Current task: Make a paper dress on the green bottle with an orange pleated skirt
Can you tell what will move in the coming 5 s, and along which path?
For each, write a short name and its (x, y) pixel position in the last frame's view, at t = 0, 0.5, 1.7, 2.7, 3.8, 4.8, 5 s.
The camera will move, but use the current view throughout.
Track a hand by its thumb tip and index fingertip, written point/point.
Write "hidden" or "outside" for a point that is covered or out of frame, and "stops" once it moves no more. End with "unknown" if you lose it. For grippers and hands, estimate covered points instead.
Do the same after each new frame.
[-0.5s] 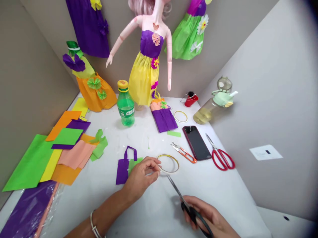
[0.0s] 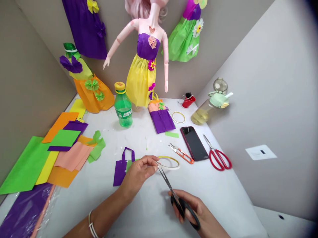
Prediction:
black-handled scissors: (177, 198) (174, 194) (174, 199) (172, 204) stops
left hand: (158, 167)/(156, 170) (158, 166)/(157, 169) (159, 177)/(158, 177) (128, 165)/(128, 165) (126, 162)/(131, 162) stops
right hand: (184, 207)/(168, 195) (182, 200)/(164, 192) (189, 214)/(178, 196) (141, 163)/(141, 168) (137, 160)/(136, 164) (141, 157)/(145, 166) (152, 158)/(160, 169)

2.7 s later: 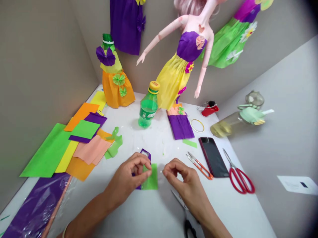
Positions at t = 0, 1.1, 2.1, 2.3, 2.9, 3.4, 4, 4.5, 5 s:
thin white tape roll with yellow core: hidden (184, 177) (184, 177) (181, 178) (179, 176) (184, 181) (180, 186) (181, 188) (184, 195)
small purple and green paper dress with strap: (147, 175) (145, 172) (146, 177) (145, 178) (141, 186) stops
left hand: (149, 171)/(149, 171) (143, 165)/(149, 166) (145, 168)/(150, 169) (145, 166)/(149, 168) (155, 171)/(154, 177) (175, 192)/(181, 184) (173, 188)/(173, 183) (176, 196)/(168, 190) (178, 202)/(181, 204)
right hand: (164, 171)/(164, 178) (154, 164)/(153, 169) (159, 162)/(163, 173) (175, 168)/(182, 181) (194, 195)/(188, 195) (192, 200)/(190, 203) (187, 209)/(183, 212) (197, 205)/(200, 190) (199, 204)/(192, 197)

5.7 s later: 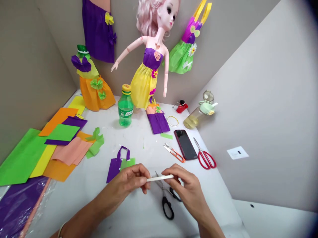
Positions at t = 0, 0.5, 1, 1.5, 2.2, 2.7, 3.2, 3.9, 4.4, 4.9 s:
thin white tape roll with yellow core: (160, 178) (161, 180) (159, 183) (156, 177) (161, 179) (161, 179) (169, 180) (163, 187) stops
left hand: (148, 177)/(149, 181) (149, 181)/(149, 182) (148, 184)/(153, 182) (147, 178)/(148, 179) (150, 183)/(150, 182) (151, 184)/(150, 184) (156, 189)/(155, 185) (155, 187)/(153, 186) (155, 190)/(153, 186) (156, 190)/(153, 186)
right hand: (165, 177)/(161, 178) (167, 180)/(160, 182) (165, 180)/(160, 185) (164, 170)/(160, 177) (172, 163)/(170, 179) (171, 166)/(173, 184) (176, 163)/(181, 178) (164, 182)/(170, 195) (165, 183)/(170, 195) (166, 184)/(171, 196)

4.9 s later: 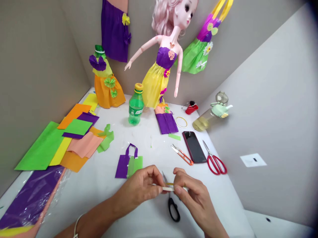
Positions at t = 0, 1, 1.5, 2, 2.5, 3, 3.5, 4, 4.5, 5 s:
thin white tape roll with yellow core: (174, 188) (176, 167) (176, 165) (156, 155) (162, 156) (166, 163) (174, 160) (177, 160) (178, 157) (164, 158)
black-handled scissors: (172, 201) (172, 201) (172, 201) (172, 201) (172, 198) (187, 209) (189, 196) (185, 188) (186, 188) (182, 198)
left hand: (166, 189)/(162, 185) (157, 170)/(159, 173) (156, 167)/(157, 168) (158, 161)/(156, 161) (159, 171)/(163, 173) (162, 173)/(162, 173) (170, 164)/(168, 166) (173, 166)/(170, 168) (173, 166)/(171, 167) (157, 165)/(158, 167)
right hand: (175, 185)/(180, 198) (175, 182)/(168, 177) (179, 185)/(164, 176) (174, 175)/(168, 167) (181, 207)/(174, 191) (189, 220)/(179, 203) (195, 207)/(176, 194) (192, 197)/(173, 186) (196, 201)/(173, 184) (190, 203)/(179, 188)

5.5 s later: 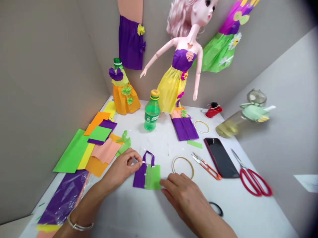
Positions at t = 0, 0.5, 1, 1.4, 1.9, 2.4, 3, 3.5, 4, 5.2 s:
right hand: (168, 187)/(165, 190) (154, 170)/(155, 177) (150, 174)/(147, 177) (149, 175)/(147, 179) (149, 177)/(148, 178) (150, 176)/(148, 180) (150, 176)/(148, 179) (150, 176)/(146, 172) (149, 173)/(145, 170) (162, 160)/(162, 164)

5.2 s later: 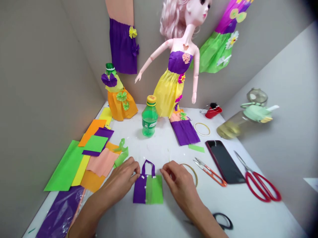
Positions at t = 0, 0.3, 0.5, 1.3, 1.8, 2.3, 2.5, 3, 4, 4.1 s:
small purple and green paper dress with strap: (148, 188) (148, 188) (148, 188) (149, 190) (149, 181) (149, 181) (149, 181) (150, 183) stops
left hand: (137, 172)/(138, 177) (141, 173)/(139, 173) (141, 174)/(140, 176) (140, 176)/(140, 179) (141, 172)/(139, 174) (142, 178)/(143, 173) (143, 180)/(146, 168) (144, 183)/(148, 170) (146, 176)/(147, 168) (145, 175)/(146, 168)
right hand: (163, 170)/(163, 175) (162, 175)/(163, 176) (161, 176)/(161, 177) (158, 177)/(160, 181) (159, 176)/(156, 173) (159, 179)/(155, 172) (159, 181)/(153, 173) (158, 179)/(156, 183) (159, 174)/(157, 180) (159, 175)/(157, 181)

